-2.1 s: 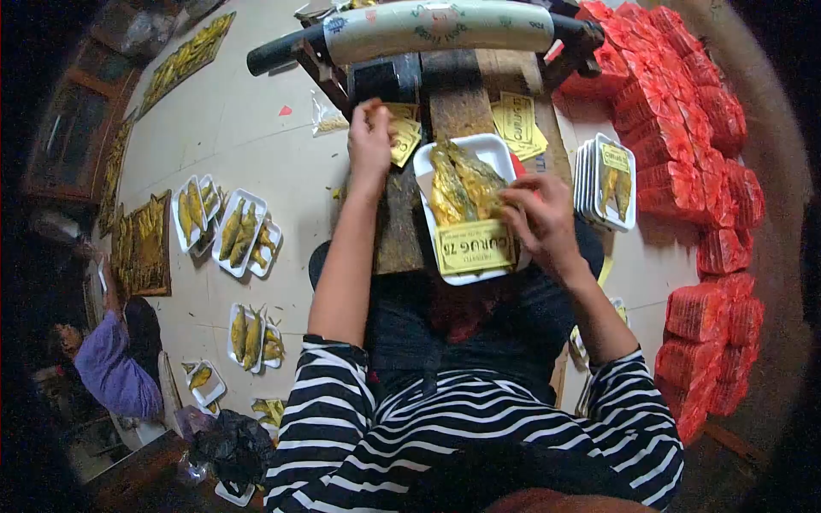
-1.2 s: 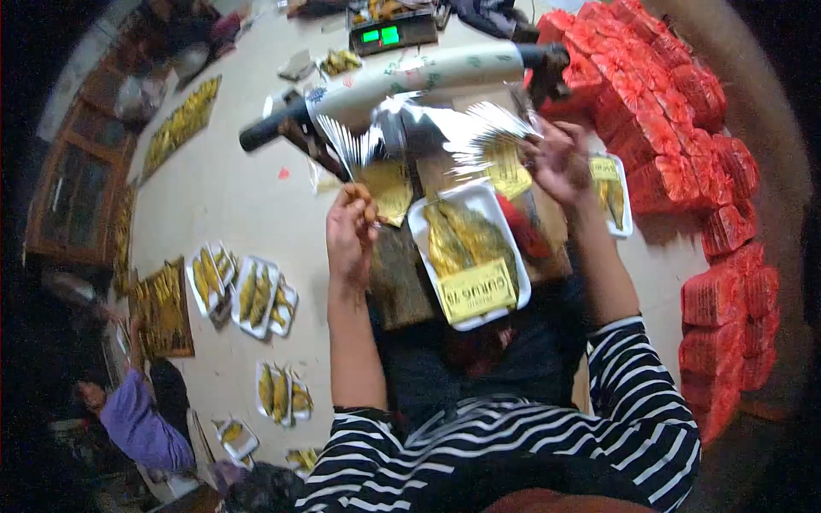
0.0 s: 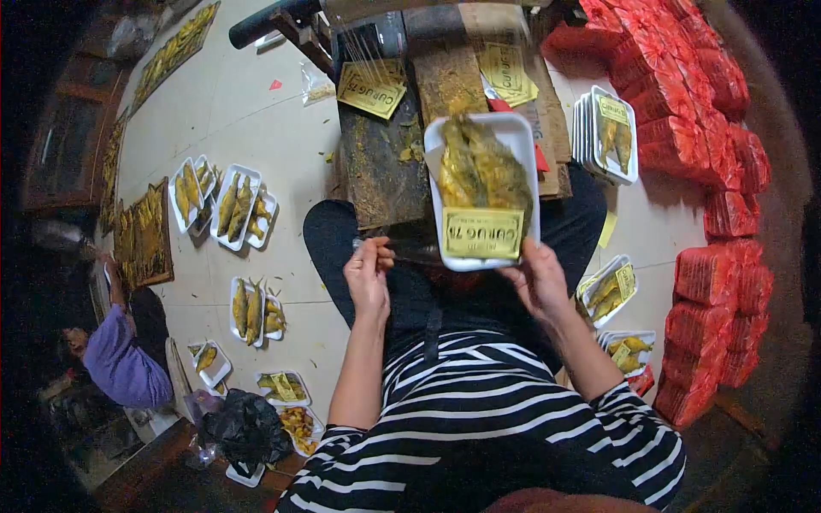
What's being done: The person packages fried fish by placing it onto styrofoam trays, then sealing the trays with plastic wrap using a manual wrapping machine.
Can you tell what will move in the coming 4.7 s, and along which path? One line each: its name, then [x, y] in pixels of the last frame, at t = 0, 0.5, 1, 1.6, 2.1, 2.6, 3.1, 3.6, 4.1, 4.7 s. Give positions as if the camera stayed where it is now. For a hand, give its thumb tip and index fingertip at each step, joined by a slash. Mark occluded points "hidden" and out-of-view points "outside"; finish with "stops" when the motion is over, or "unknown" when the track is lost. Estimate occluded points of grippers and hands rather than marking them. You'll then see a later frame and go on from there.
foam tray of fried fish: [482, 190] [469, 212] [436, 159] [454, 191] [454, 194] [456, 176] [463, 190] [572, 297] [619, 303] [610, 292]
red utility knife: [536, 151] [536, 151] [536, 151] [531, 125] [427, 118] [512, 110] [519, 135] stops
left hand: [381, 242]/[392, 238] [458, 248]/[454, 240] [350, 90]/[386, 124] [404, 151]/[403, 152] [388, 155]/[394, 164] [377, 160]/[386, 158] [423, 163]/[397, 142] [578, 351]/[590, 355] [599, 292]/[598, 281] [597, 288]/[590, 283]
right hand: [529, 237]/[503, 233] [496, 256]/[508, 223] [510, 197]/[477, 158] [533, 129]/[533, 105] [470, 128]/[435, 111] [533, 139]/[535, 115] [393, 127]/[373, 110] [609, 269]/[594, 267] [632, 314]/[628, 311] [631, 305]/[629, 301]

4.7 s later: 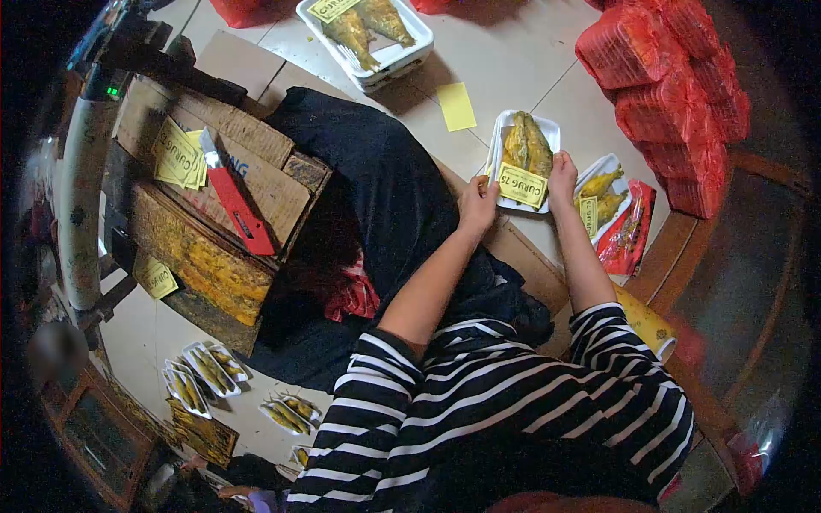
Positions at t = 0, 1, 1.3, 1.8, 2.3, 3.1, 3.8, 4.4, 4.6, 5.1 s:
foam tray of fried fish: [523, 160] [518, 162] [508, 167] hidden hidden hidden [265, 459] stops
foam tray of fried fish: [283, 417] [283, 417] [283, 417] [283, 417] [291, 406] [230, 370] [219, 291] [229, 284] stops
yellow paper label: hidden hidden hidden [188, 132] [168, 110] [166, 188] [242, 311] stops
roll of plastic wrap: [85, 199] [85, 199] [85, 199] [85, 199] [85, 199] [85, 199] [85, 199] [80, 180] [79, 184] [77, 239]
left hand: [495, 183]/[486, 179] [490, 183]/[471, 174] [447, 255]/[434, 222] [293, 413]/[294, 411] [295, 447]/[304, 435] [248, 432]/[239, 421] [123, 305]/[121, 293] [73, 272]/[77, 267] [74, 276]/[78, 273] [276, 384]/[282, 380]
right hand: [558, 154]/[553, 150] [531, 154]/[548, 130] [506, 138]/[511, 116] [184, 141]/[188, 107] [189, 115]/[198, 90] [168, 190]/[166, 183] [192, 289]/[178, 286] [116, 119]/[125, 100] [117, 111]/[118, 112] [329, 266]/[359, 273]

